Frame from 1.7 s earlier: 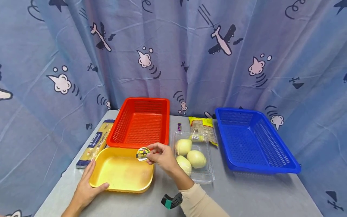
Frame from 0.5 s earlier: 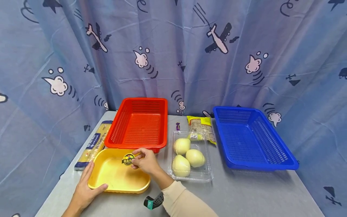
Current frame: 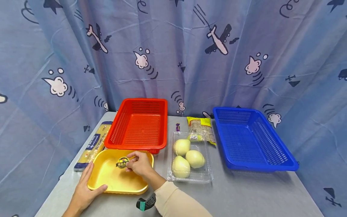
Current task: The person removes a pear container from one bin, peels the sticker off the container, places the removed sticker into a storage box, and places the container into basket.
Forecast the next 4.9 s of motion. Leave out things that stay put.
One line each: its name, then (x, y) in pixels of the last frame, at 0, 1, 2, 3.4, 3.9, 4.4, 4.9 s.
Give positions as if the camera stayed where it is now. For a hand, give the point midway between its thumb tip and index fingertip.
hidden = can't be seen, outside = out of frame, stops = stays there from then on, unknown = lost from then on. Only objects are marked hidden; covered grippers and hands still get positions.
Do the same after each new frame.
round black and yellow sticker: (123, 163) (123, 168) (123, 171) stops
right hand: (132, 161) (133, 166) (132, 164) (138, 159) (143, 161) (153, 162) (164, 163)

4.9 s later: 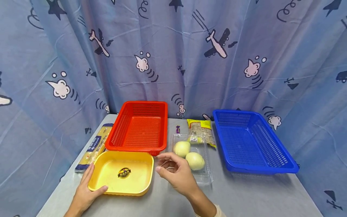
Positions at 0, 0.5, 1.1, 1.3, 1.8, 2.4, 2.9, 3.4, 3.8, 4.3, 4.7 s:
right hand: (163, 164) (174, 165) (187, 163) (192, 161) (203, 154) (211, 149) (209, 149) (207, 148) (206, 149) (204, 149) (204, 151)

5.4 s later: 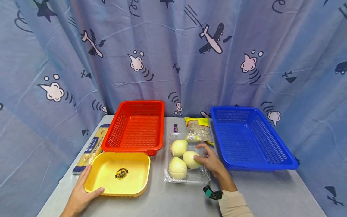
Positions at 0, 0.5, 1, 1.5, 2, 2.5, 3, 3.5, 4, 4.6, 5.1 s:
left hand: (104, 175) (101, 169) (105, 165) (111, 163) (119, 163) (134, 161) (144, 160) (150, 158) (155, 158) (164, 156) (171, 155)

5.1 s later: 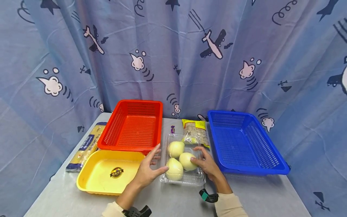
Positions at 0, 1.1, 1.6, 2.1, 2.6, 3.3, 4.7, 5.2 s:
clear plastic container of pears: (183, 160) (184, 160) (184, 160) (184, 160) (185, 160) (188, 157) (163, 127) (147, 119)
left hand: (169, 155) (178, 152) (180, 151) (181, 153) (183, 154) (186, 149) (159, 120) (144, 113)
right hand: (198, 154) (199, 154) (198, 155) (197, 154) (199, 153) (206, 150) (182, 121) (166, 114)

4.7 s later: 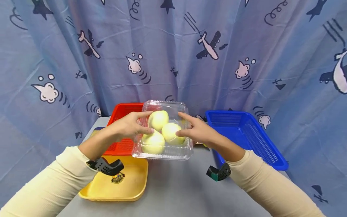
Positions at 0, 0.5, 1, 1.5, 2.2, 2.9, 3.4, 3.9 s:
clear plastic container of pears: (164, 130) (147, 122) (137, 119) (134, 123) (134, 128) (134, 132) stops
left hand: (160, 122) (144, 116) (135, 113) (132, 117) (131, 124) (131, 130) (131, 132) (131, 133)
right hand: (182, 122) (166, 116) (155, 114) (151, 118) (148, 124) (148, 131) (148, 133) (147, 134)

